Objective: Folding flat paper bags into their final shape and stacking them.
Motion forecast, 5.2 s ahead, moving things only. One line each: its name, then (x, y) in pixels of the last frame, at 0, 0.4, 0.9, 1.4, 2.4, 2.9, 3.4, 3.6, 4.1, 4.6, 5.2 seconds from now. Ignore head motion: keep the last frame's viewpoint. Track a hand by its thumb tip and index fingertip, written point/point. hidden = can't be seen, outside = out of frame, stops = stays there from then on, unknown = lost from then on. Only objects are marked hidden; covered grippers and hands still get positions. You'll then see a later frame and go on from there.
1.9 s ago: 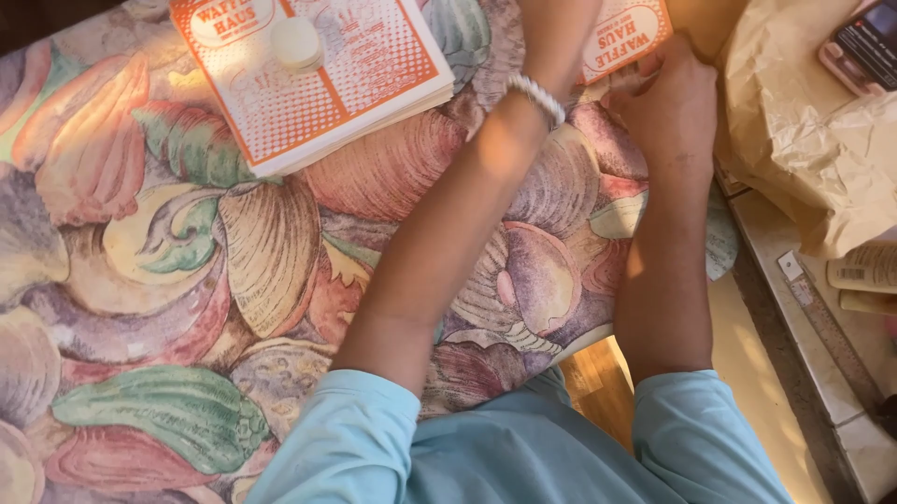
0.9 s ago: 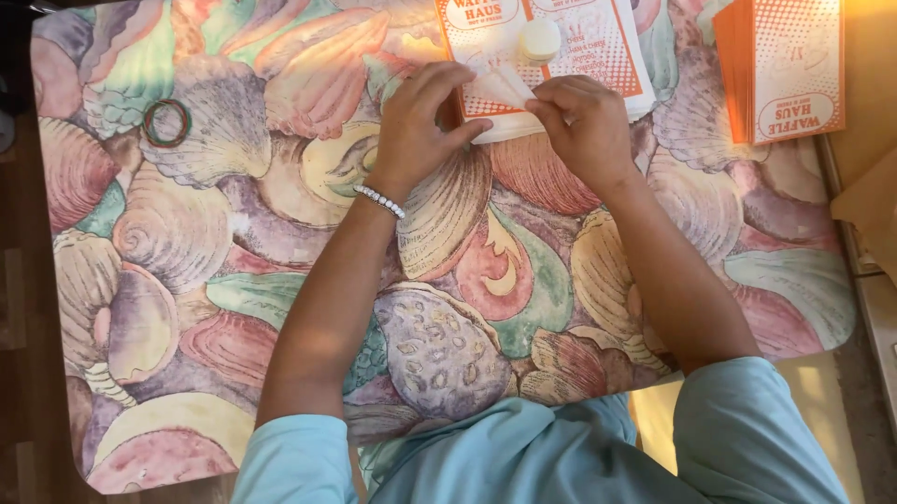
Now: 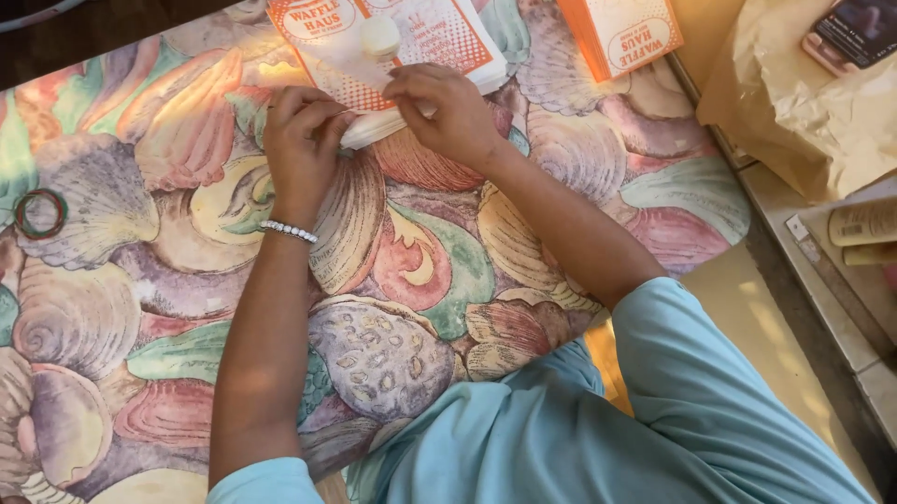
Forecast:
small white round jar: (380, 36) (380, 36) (380, 36) (380, 36) (380, 36) (427, 80) (421, 78) (418, 77) (411, 74) hidden hidden
thin bunch of Waffle Haus paper bag sheets: (388, 46) (391, 58) (388, 52) (395, 59) (383, 62) (406, 25) (374, 112) (369, 176) (389, 179) (389, 188) (381, 170)
left hand: (354, 107)/(345, 109) (352, 104)/(338, 111) (354, 110)/(315, 96) (354, 105)/(348, 111) (345, 82)/(342, 83) (345, 41)/(322, 46) (275, 120)/(267, 72) (243, 186)/(244, 168) (289, 213)/(301, 208) (292, 208)/(292, 190) (290, 209)/(292, 200)
right hand: (402, 98)/(387, 100) (376, 106)/(374, 103) (382, 88)/(377, 89) (386, 93)/(388, 94) (396, 34)/(395, 32) (431, 89)/(446, 56) unknown

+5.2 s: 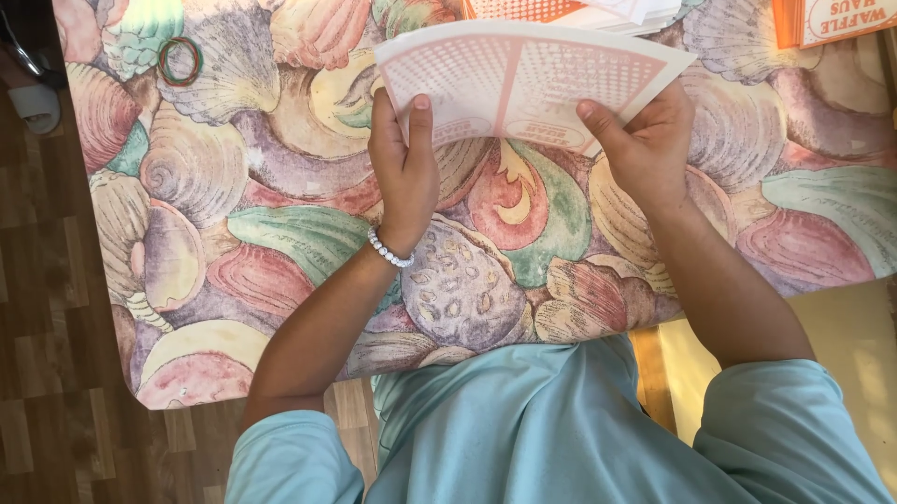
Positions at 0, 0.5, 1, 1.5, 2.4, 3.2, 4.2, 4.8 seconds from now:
thin bunch of Waffle Haus paper bag sheets: (516, 87) (519, 93) (522, 91) (528, 86) (542, 240) (524, 230) stops
left hand: (422, 100)/(421, 94) (424, 101)/(422, 79) (432, 101)/(434, 83) (436, 105)/(438, 88) (428, 181)/(417, 143) (446, 167)/(446, 174) (453, 184)/(444, 189) (447, 180)/(439, 191)
right hand: (578, 104)/(601, 65) (581, 98)/(603, 66) (588, 93)/(616, 120) (589, 89)/(646, 43) (525, 158)/(544, 165) (509, 157)/(515, 156) (542, 173)/(518, 171) (532, 169)/(514, 163)

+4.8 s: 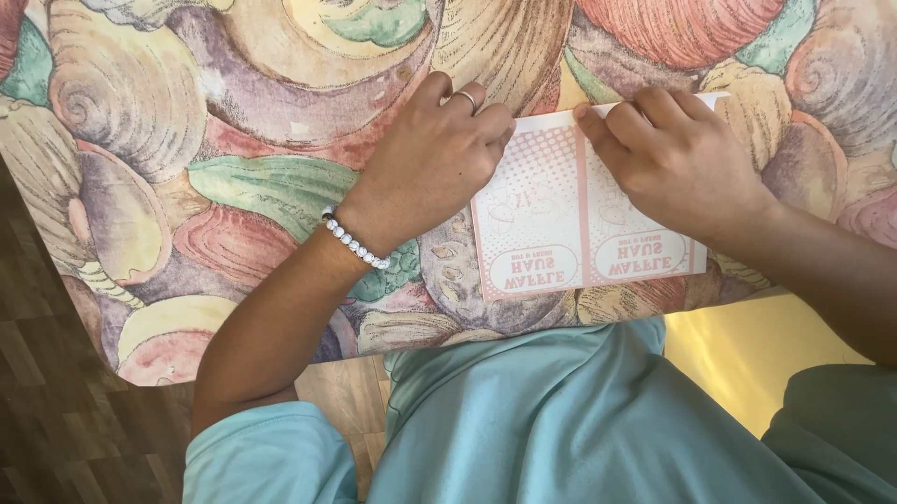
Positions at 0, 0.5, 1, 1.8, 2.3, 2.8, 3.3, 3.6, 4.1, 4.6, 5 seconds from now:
left hand: (492, 132)/(479, 145) (495, 125)/(487, 135) (502, 129)/(480, 146) (501, 130)/(487, 142) (549, 158)/(551, 149) (539, 177)/(545, 120) (542, 176)/(557, 109) (543, 154)/(580, 107) (543, 168)/(568, 112) (549, 156)/(584, 109) (565, 149)/(594, 100)
right hand: (611, 120)/(585, 109) (607, 120)/(568, 111) (614, 121)/(545, 114) (617, 117)/(553, 112) (594, 122)/(567, 117) (687, 121)/(660, 110) (688, 108)/(642, 106) (675, 116)/(614, 106) (680, 114)/(651, 102) (710, 95)/(704, 110) (723, 96)/(719, 134)

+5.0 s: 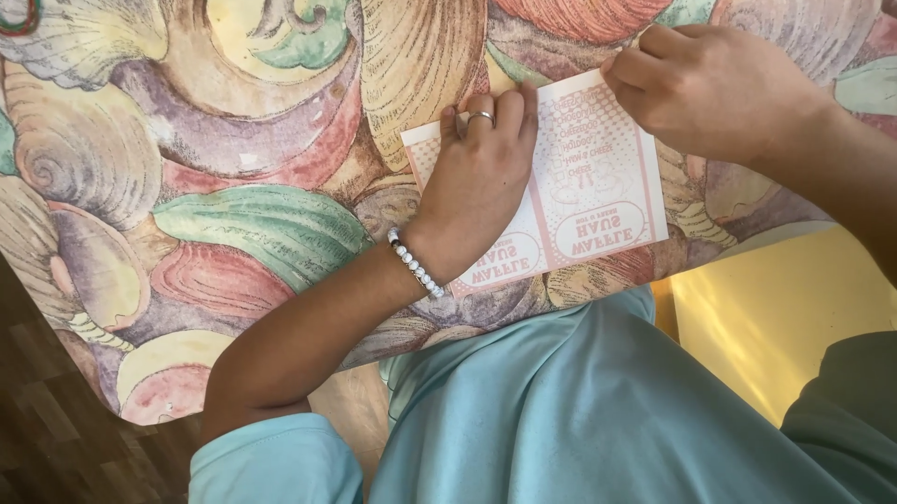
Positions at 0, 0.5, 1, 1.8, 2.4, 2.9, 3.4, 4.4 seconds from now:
thin bunch of Waffle Haus paper bag sheets: (535, 182) (534, 179) (533, 181) (536, 188) (543, 179) (547, 177) (585, 184) (572, 163)
left hand: (507, 136)/(525, 85) (471, 159)/(491, 99) (465, 161)/(471, 107) (452, 169)/(454, 118) (458, 168)/(452, 113) (553, 153)/(536, 58) (559, 142)/(576, 124) (500, 166)/(470, 206)
right hand: (656, 60)/(659, 97) (649, 73)/(621, 74) (568, 120)/(540, 110) (528, 128)/(495, 106) (502, 122)/(505, 129) (660, 84)/(634, 60) (869, 158)/outside (538, 103)/outside

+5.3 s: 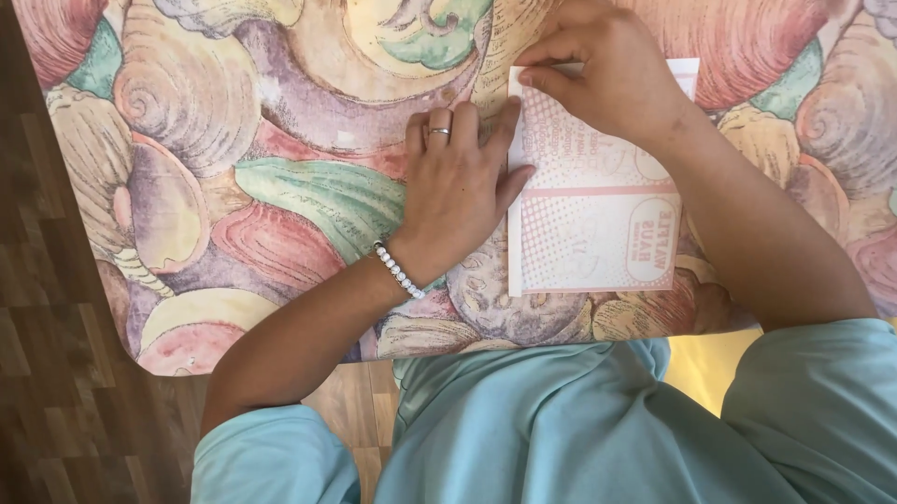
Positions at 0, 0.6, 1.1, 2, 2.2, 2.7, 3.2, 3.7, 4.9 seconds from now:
left hand: (532, 164)/(512, 102) (538, 165)/(510, 82) (544, 165)/(500, 85) (538, 167)/(510, 73) (538, 169)/(511, 69) (541, 165)/(508, 63) (541, 147)/(547, 74) (552, 139)/(546, 70) (553, 144)/(560, 72)
right hand: (517, 69)/(519, 61) (520, 69)/(519, 68) (535, 74)/(529, 86) (554, 87)/(562, 100) (560, 87)/(556, 95) (562, 91)/(547, 90) (655, 72)/(613, 74) (691, 80)/(669, 90) (681, 87)/(636, 77)

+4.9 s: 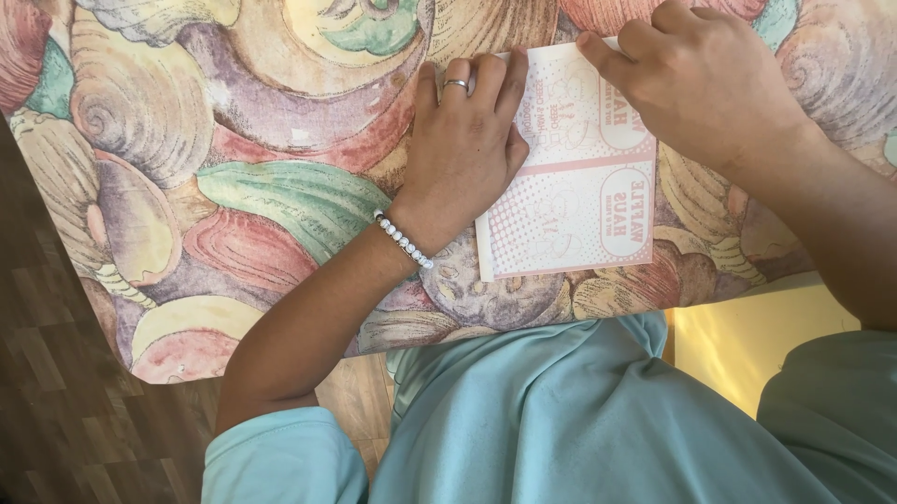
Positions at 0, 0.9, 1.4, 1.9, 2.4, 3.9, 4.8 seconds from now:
thin bunch of Waffle Haus paper bag sheets: (568, 162) (569, 161) (569, 159) (567, 163) (563, 161) (566, 163) (670, 64)
left hand: (517, 124)/(513, 48) (525, 127)/(535, 43) (507, 121)/(508, 50) (494, 106)/(494, 59) (468, 94)/(474, 56) (515, 83)/(489, 47) (534, 93)/(546, 67)
right hand: (646, 51)/(598, 45) (656, 45)/(593, 47) (680, 39)/(656, 53) (565, 77)/(536, 63) (630, 73)/(584, 64) (670, 42)/outside (695, 70)/(717, 17)

